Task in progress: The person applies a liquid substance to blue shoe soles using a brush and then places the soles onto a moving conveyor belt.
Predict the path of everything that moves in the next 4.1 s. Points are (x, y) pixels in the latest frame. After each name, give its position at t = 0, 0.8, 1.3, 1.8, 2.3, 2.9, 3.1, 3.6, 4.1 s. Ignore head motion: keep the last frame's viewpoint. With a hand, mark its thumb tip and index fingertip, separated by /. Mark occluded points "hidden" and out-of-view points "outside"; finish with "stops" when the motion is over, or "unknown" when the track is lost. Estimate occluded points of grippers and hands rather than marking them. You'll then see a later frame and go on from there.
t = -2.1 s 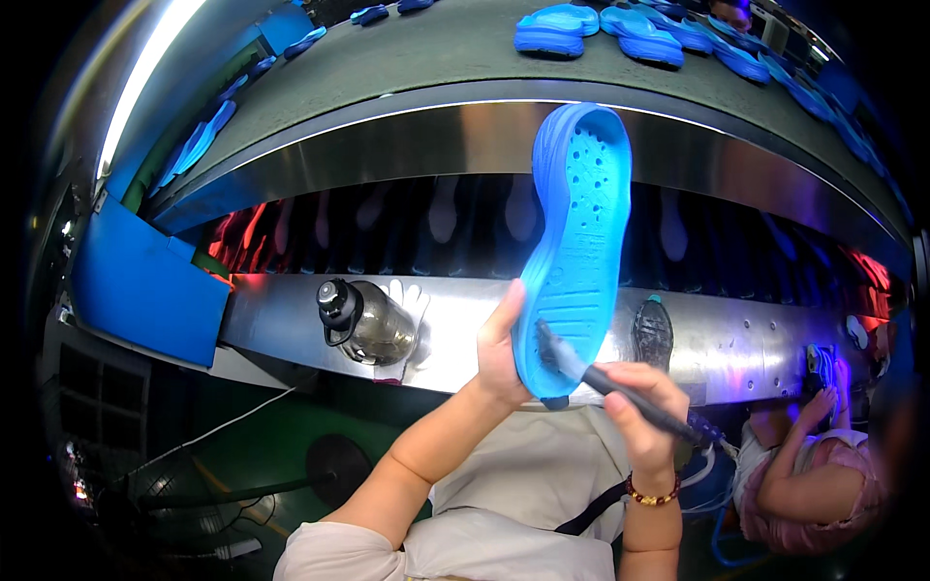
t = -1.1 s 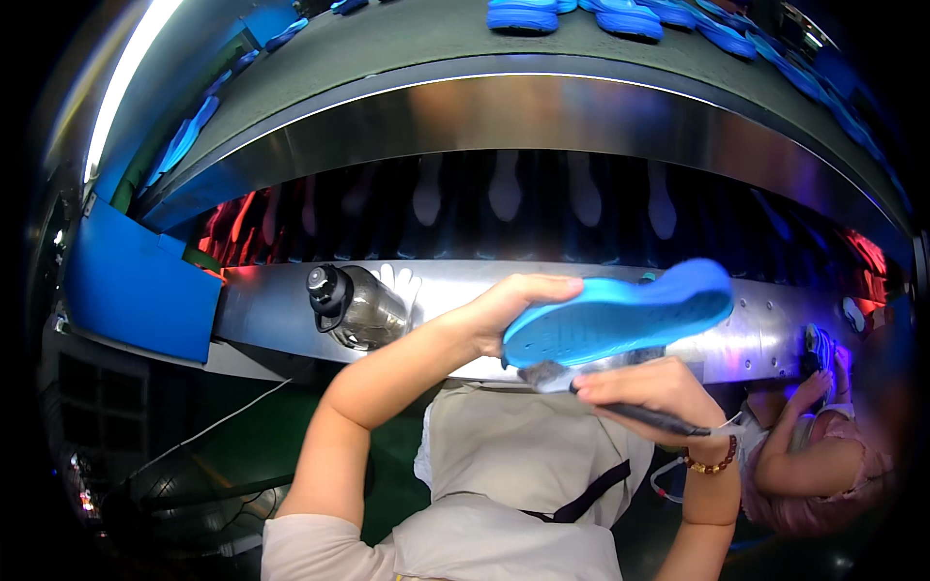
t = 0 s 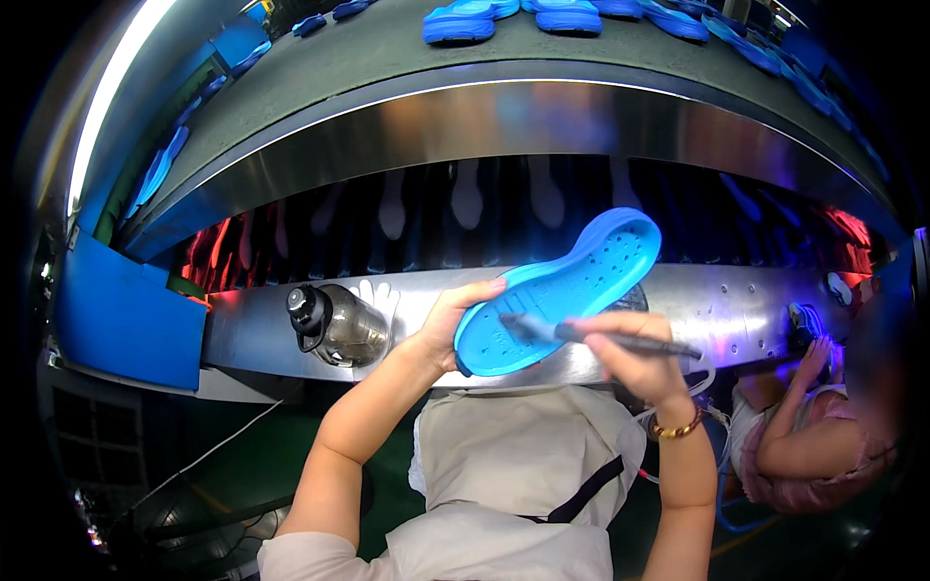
black glue brush with tube: (596, 337) (664, 349) (643, 330) (653, 325) (658, 336) (602, 294) (556, 369) (578, 373) (582, 362)
blue shoe sole: (559, 295) (485, 298) (171, 154) stops
blue shoe sole: (465, 20) (465, 20) (465, 20) (466, 16) (402, 207) (549, 343) (516, 315) (537, 340) (501, 293)
left hand: (503, 279)/(540, 283) (423, 304)/(471, 289) (185, 150)/(212, 99) (472, 51)/(443, 32) (361, 289)/(422, 240) (503, 310)/(571, 321) (471, 295)/(536, 296) (478, 292)/(555, 298) (422, 280)/(529, 269)
right hand: (594, 344)/(583, 325) (682, 354)/(668, 336) (664, 335)/(651, 327) (675, 334)/(652, 327) (662, 337)/(658, 318) (582, 295)/(583, 281) (542, 363)/(541, 351) (557, 384)/(549, 364) (564, 389)/(556, 371)

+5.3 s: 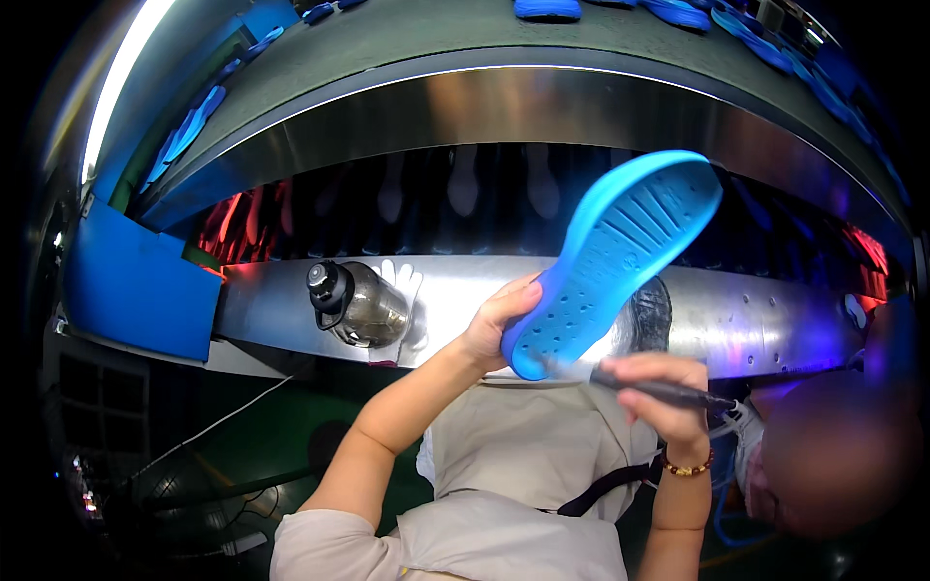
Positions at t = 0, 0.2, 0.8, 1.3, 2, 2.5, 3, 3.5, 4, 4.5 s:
black glue brush with tube: (628, 382) (616, 424) (645, 408) (627, 351) (618, 424) (631, 371) (638, 380) (624, 429) (648, 432) (671, 374)
blue shoe sole: (610, 264) (620, 313) (573, 338) (548, 309) (527, 289) (567, 238) (590, 231) (610, 283) (588, 354) (565, 322)
left hand: (532, 277)/(577, 268) (562, 298)/(596, 309) (531, 304)/(561, 321) (486, 251)/(571, 258) (457, 237)/(553, 230) (479, 246)/(572, 241) (515, 244)/(579, 243) (544, 258)/(590, 278) (570, 320)/(588, 333) (535, 296)/(552, 303)
right hand: (615, 393)/(610, 369) (602, 432)/(591, 414) (632, 412)/(624, 395) (612, 358)/(613, 337) (597, 419)/(599, 395) (628, 385)/(627, 363) (615, 395)/(619, 371) (601, 427)/(596, 412) (632, 426)/(619, 419) (648, 391)/(646, 369)

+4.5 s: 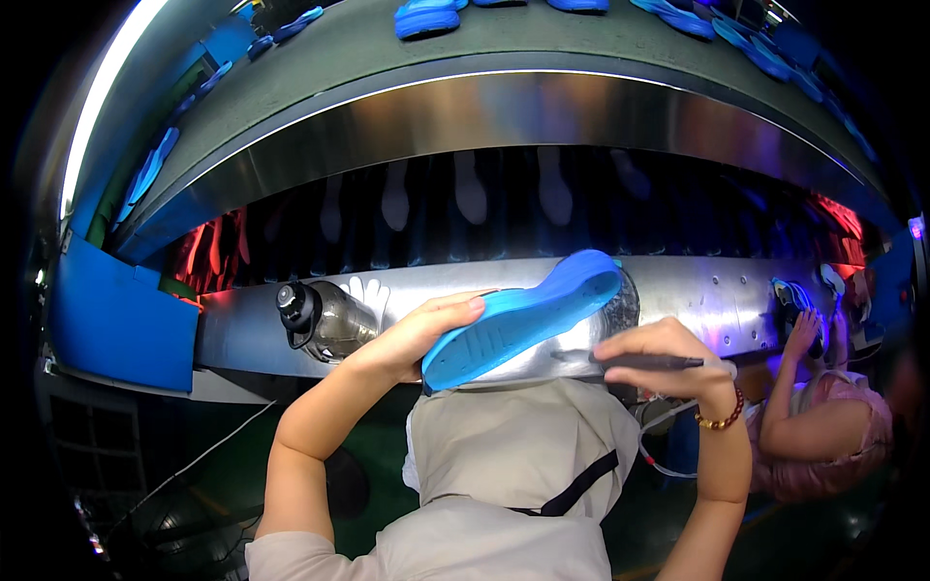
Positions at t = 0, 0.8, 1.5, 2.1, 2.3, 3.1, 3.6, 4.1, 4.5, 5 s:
black glue brush with tube: (631, 360) (597, 257) (532, 336) (654, 312) (645, 312) hidden hidden hidden hidden (602, 306)
blue shoe sole: (523, 321) (536, 279) (502, 276) (182, 110) (172, 141) stops
blue shoe sole: (429, 16) (429, 16) (429, 16) (429, 16) (429, 16) (399, 12) (404, 1) outside (438, 82) (493, 358)
left hand: (484, 299)/(506, 303) (506, 276)/(528, 267) (458, 271)/(494, 271) (154, 185)/(181, 130) (182, 96)/(224, 75) (409, 44)/(397, 21) (431, 22)/outside (556, 21)/(547, 10) (336, 106)/(361, 83) (471, 328)/(509, 333)
right hand: (609, 379)/(604, 358) (563, 248)/(566, 274) (534, 330)/(523, 327) (687, 299)/(665, 300) (674, 306)/(639, 302) (583, 173)/(616, 110) (579, 173)/(595, 114) (579, 169)/(590, 106) (578, 170)/(582, 112) (622, 297)/(609, 289)

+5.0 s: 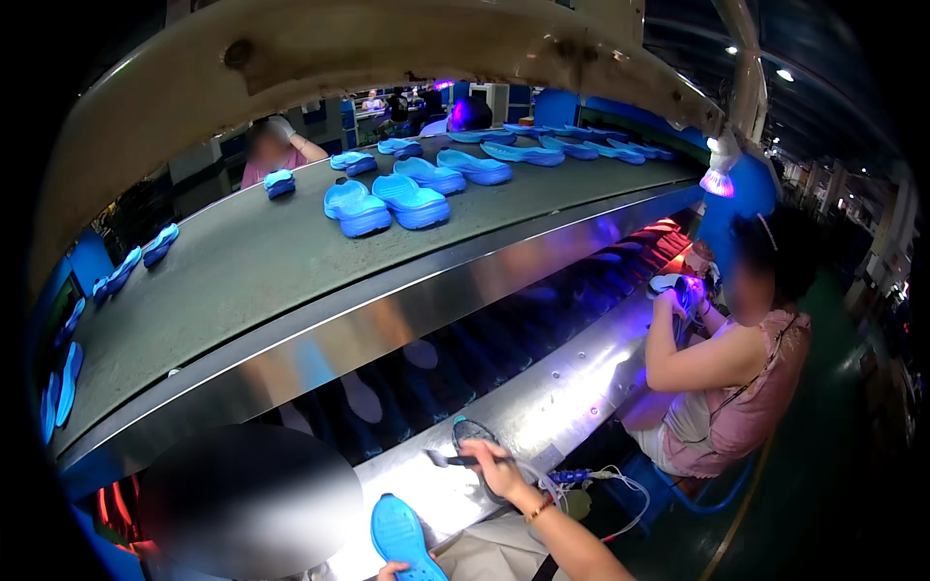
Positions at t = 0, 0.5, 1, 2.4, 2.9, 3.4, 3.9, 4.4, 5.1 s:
black glue brush with tube: (465, 460) (489, 476) (453, 479) (441, 524) (452, 529) (452, 514) (457, 537) (487, 526) (456, 496)
blue shoe sole: (404, 542) (406, 536) (416, 514) (396, 509) (340, 489) (327, 478) (416, 470) (418, 519) (377, 493)
left hand: (369, 527)/(407, 517) (396, 530)/(414, 525) (355, 510)/(425, 490) (330, 501)/(401, 479) (278, 507)/(345, 461) (265, 494)/(332, 448) (362, 496)/(402, 478) (375, 513)/(411, 512) (316, 482)/(375, 458)
right hand: (475, 446)/(465, 443) (486, 477)/(477, 472) (453, 483)/(445, 472) (437, 534)/(421, 522) (453, 540)/(439, 530) (460, 529)/(446, 516) (456, 551)/(437, 540) (481, 537)/(464, 532) (452, 510)/(441, 497)

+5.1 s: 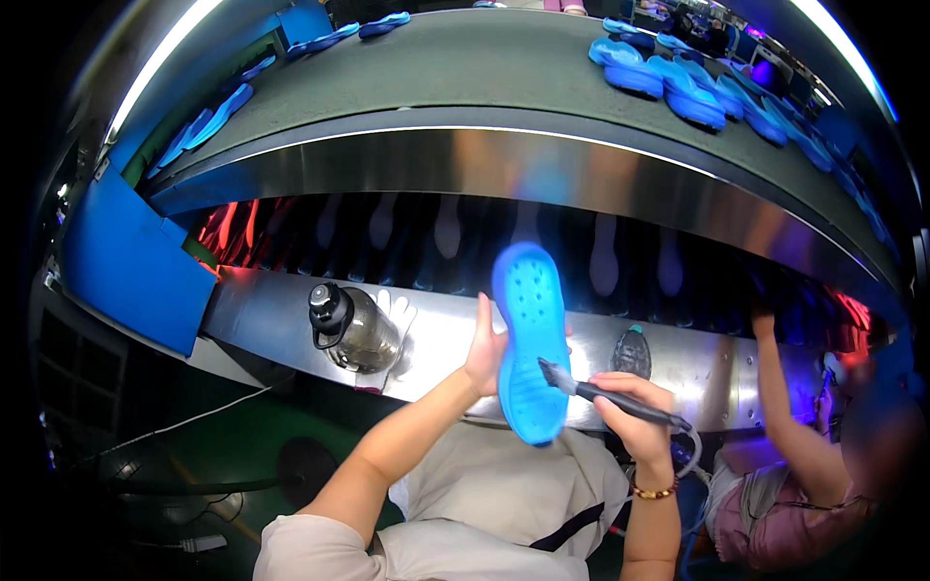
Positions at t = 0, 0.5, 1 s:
black glue brush with tube: (610, 397) (604, 430) (577, 466)
blue shoe sole: (530, 343) (525, 351) (517, 325)
left hand: (482, 297)/(554, 310) (476, 302)/(553, 311) (462, 277)/(554, 289)
right hand: (596, 406)/(597, 388) (581, 432)/(581, 415) (582, 468)/(579, 449)

